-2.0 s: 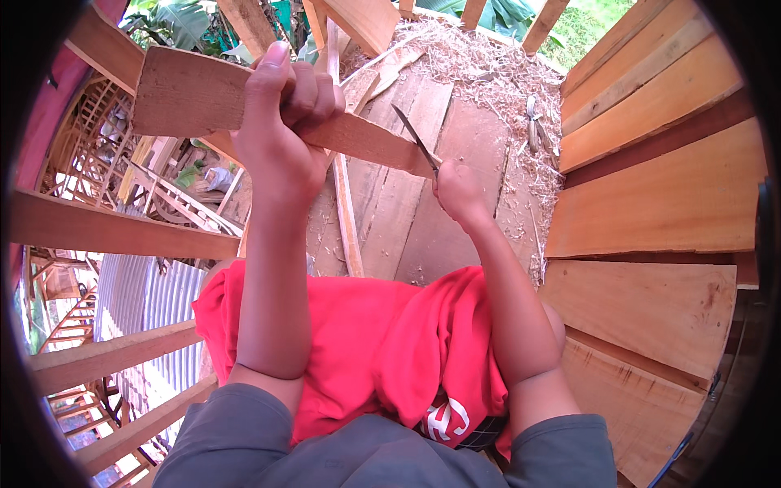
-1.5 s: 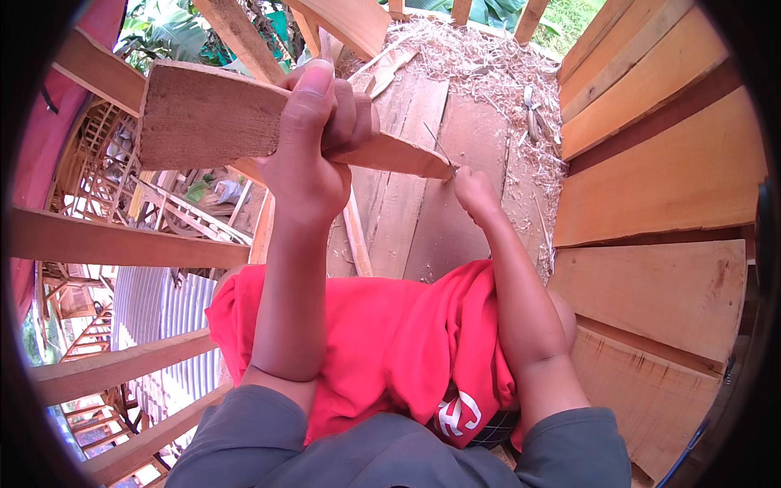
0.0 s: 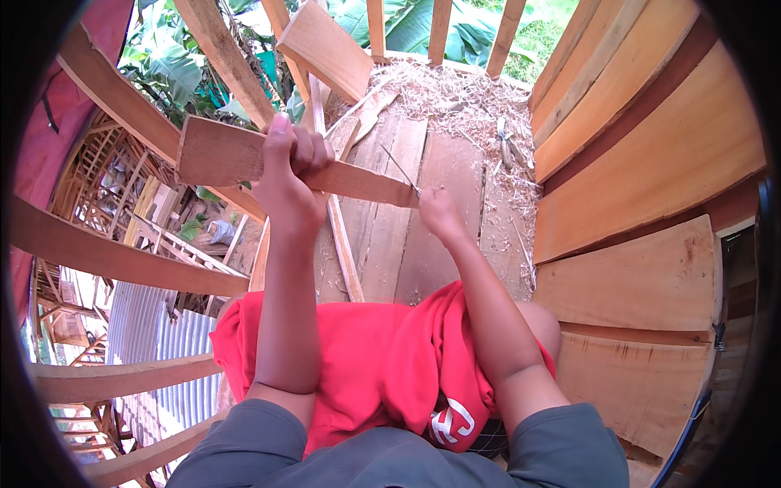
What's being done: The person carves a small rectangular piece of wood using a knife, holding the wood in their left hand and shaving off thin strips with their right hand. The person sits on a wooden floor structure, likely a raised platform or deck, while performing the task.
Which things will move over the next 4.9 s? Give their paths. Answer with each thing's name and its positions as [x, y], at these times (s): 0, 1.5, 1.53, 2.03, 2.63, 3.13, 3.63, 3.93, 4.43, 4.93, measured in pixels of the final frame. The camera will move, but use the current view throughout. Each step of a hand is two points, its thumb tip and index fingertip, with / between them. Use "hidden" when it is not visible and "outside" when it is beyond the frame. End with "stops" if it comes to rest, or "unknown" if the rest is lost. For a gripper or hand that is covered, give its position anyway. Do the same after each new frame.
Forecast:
flat tapered piece of wood: [299, 167] [299, 153] [300, 151] [300, 156] [297, 153] [282, 160] [287, 158] [280, 154] [284, 151] [287, 142]
carving knife with dark handle: [414, 185] [422, 183] [424, 185] [418, 180] [429, 189] [433, 178] [435, 179] [429, 182] [432, 191] [444, 194]
left hand: [287, 115]/[289, 153] [295, 105]/[298, 144] [305, 101]/[306, 141] [328, 111]/[323, 155] [317, 111]/[318, 154] [300, 115]/[304, 156] [305, 112]/[308, 155] [296, 113]/[299, 152] [304, 109]/[314, 138] [307, 102]/[306, 144]
right hand: [432, 190]/[427, 204] [429, 187]/[425, 206] [434, 189]/[428, 206] [439, 185]/[439, 206] [443, 192]/[437, 216] [444, 180]/[437, 204] [445, 185]/[443, 206] [437, 185]/[437, 205] [446, 185]/[447, 206] [458, 196]/[454, 220]

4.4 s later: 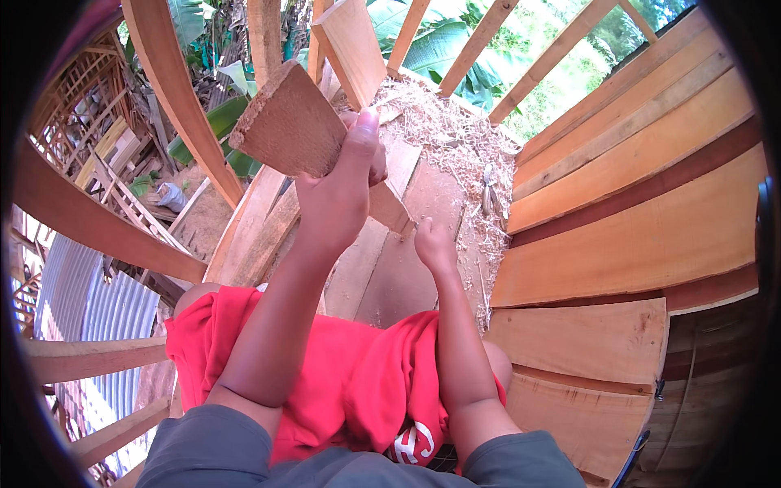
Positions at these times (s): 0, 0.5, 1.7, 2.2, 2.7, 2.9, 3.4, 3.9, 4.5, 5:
flat tapered piece of wood: [331, 150] [336, 142] [310, 143] [311, 147] [322, 155] [327, 150] [321, 137] [320, 153] [327, 171] [335, 178]
carving knife with dark handle: [411, 218] [421, 224] [403, 210] [394, 204] [410, 201] [410, 216] [415, 223] [419, 220] [418, 229] [424, 225]
left hand: [372, 114]/[368, 149] [372, 107]/[357, 151] [314, 90]/[307, 133] [310, 87]/[299, 130] [326, 97]/[312, 141] [338, 98]/[325, 142] [340, 92]/[328, 133] [338, 100]/[331, 139] [346, 115]/[342, 145] [369, 135]/[355, 162]
right hand: [427, 216]/[421, 236] [435, 230]/[424, 251] [416, 216]/[409, 229] [401, 214]/[398, 230] [417, 211]/[408, 227] [418, 220]/[417, 241] [421, 225]/[418, 245] [425, 228]/[430, 238] [426, 232]/[432, 238] [430, 234]/[420, 236]

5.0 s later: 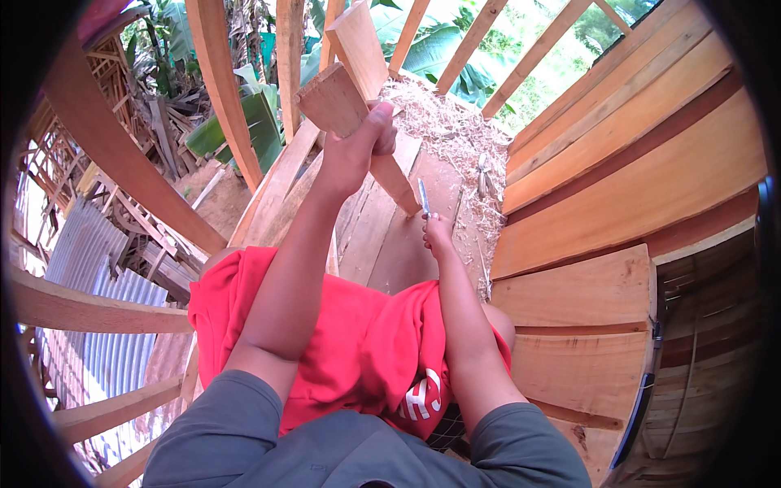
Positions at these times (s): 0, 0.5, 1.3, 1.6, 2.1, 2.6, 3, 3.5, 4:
flat tapered piece of wood: [362, 138] [359, 131] [360, 128] [352, 131] [338, 117] [324, 103] [315, 105] stops
carving knife with dark handle: [426, 207] [422, 199] [452, 209] [472, 200] [473, 190] [450, 219] [433, 247] [427, 245] [435, 220]
left hand: [388, 106]/[377, 126] [384, 97]/[368, 122] [381, 93]/[365, 122] [373, 94]/[361, 119] [365, 80]/[354, 106] [351, 68]/[339, 102] [334, 67]/[323, 99] [336, 68]/[327, 102] [343, 69]/[332, 101]
right hand: [432, 215]/[423, 218] [422, 201]/[416, 221] [448, 201]/[450, 213] [463, 210]/[464, 208] [474, 201]/[478, 201] [458, 234]/[459, 227] [446, 243]/[445, 235] [442, 244]/[438, 234] [447, 222]/[448, 214]

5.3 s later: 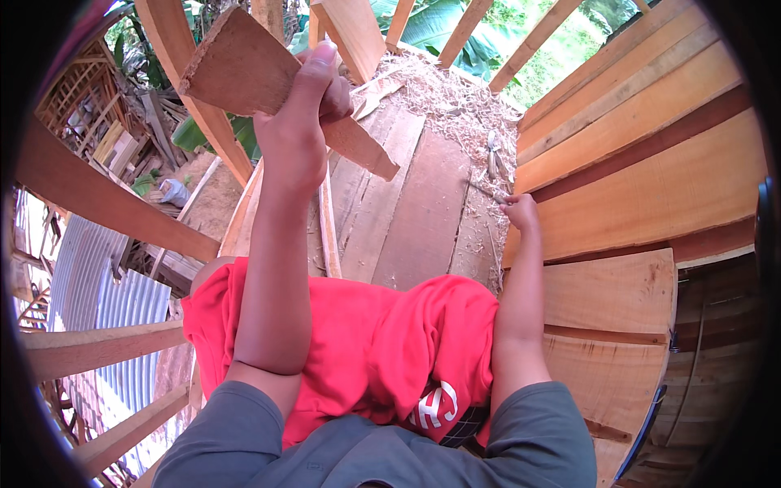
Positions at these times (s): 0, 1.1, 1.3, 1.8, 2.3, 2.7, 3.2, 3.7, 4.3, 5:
flat tapered piece of wood: [297, 95] [301, 98] [311, 98] [306, 97] [306, 97] [307, 98] [290, 99] [283, 103] [364, 138] [369, 128]
carving knife with dark handle: [494, 195] [471, 209] [491, 184] [467, 179] [452, 185] [475, 156] [533, 121] [508, 168] [447, 181] [432, 192]
left hand: [327, 47]/[307, 101] [332, 54]/[315, 103] [344, 57]/[324, 105] [340, 59]/[320, 105] [345, 57]/[325, 105] [335, 54]/[321, 101] [310, 47]/[303, 82] [308, 51]/[295, 99] [381, 94]/[365, 132] [377, 79]/[360, 119]
right hand: [503, 207]/[507, 199] [489, 211]/[490, 204] [500, 197]/[503, 190] [474, 187]/[475, 182] [466, 193]/[467, 189] [487, 171]/[483, 179] [525, 119]/[519, 120] [494, 184]/[495, 184] [445, 193]/[451, 195] [428, 199]/[423, 227]

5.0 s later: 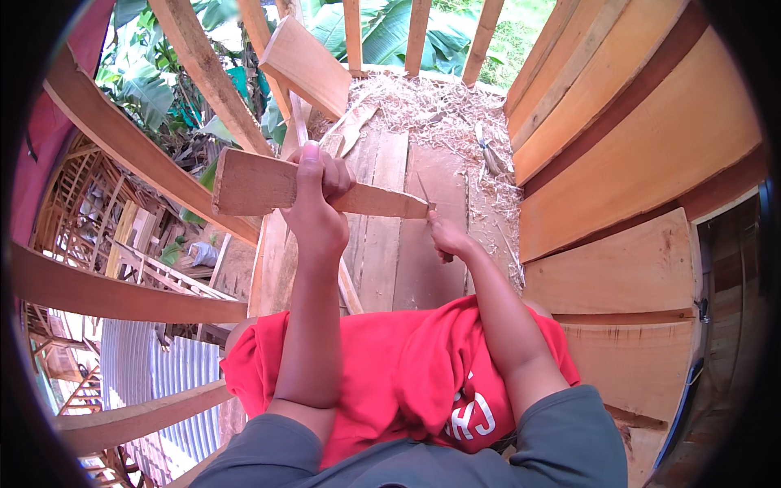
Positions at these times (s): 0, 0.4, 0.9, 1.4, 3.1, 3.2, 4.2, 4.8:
flat tapered piece of wood: [320, 193] [307, 190] [306, 199] [304, 200] stops
carving knife with dark handle: [431, 207] [419, 232] stops
left hand: [310, 146]/[311, 186] [296, 144]/[297, 180] [291, 147]/[290, 186] [281, 148]/[283, 188] [272, 148]/[274, 182] stops
right hand: [430, 214]/[433, 242] [533, 468]/[524, 479] [487, 467]/[482, 476] [467, 429]/[466, 437] [465, 438]/[466, 447] [465, 437]/[466, 447] [467, 443]/[469, 453] [467, 448]/[471, 458]

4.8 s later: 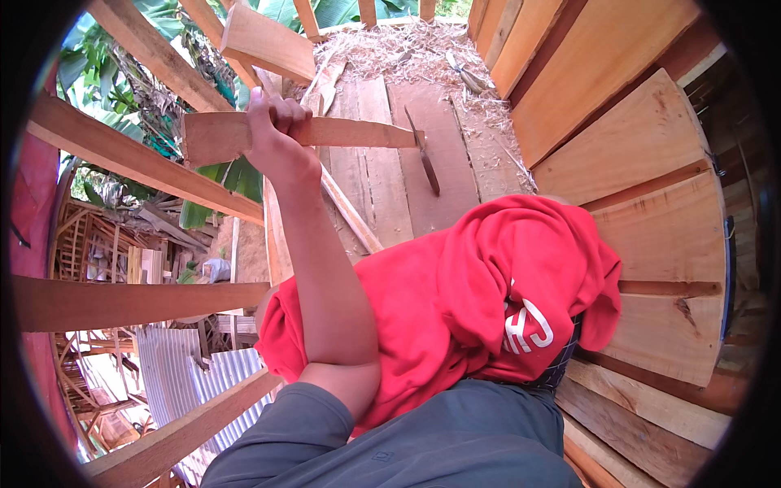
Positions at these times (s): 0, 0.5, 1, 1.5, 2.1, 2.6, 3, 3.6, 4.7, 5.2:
flat tapered piece of wood: [298, 134] [296, 135] [294, 135] [297, 129] [306, 122] [311, 140] [281, 163] [326, 129] [329, 122] [333, 100]
carving knife with dark handle: [423, 152] [423, 152] [423, 152] [423, 152] [428, 153] [407, 132] [375, 138] [424, 111] [385, 123] [382, 113]
right hand: [525, 375]/[530, 385] [527, 378]/[532, 388] [533, 399]/[541, 407] [531, 341]/[541, 334] [422, 172]/[437, 170] [418, 140]/[422, 160] [398, 141]/[403, 151] [430, 119]/[433, 138] [400, 114]/[402, 138] [394, 124]/[402, 134]

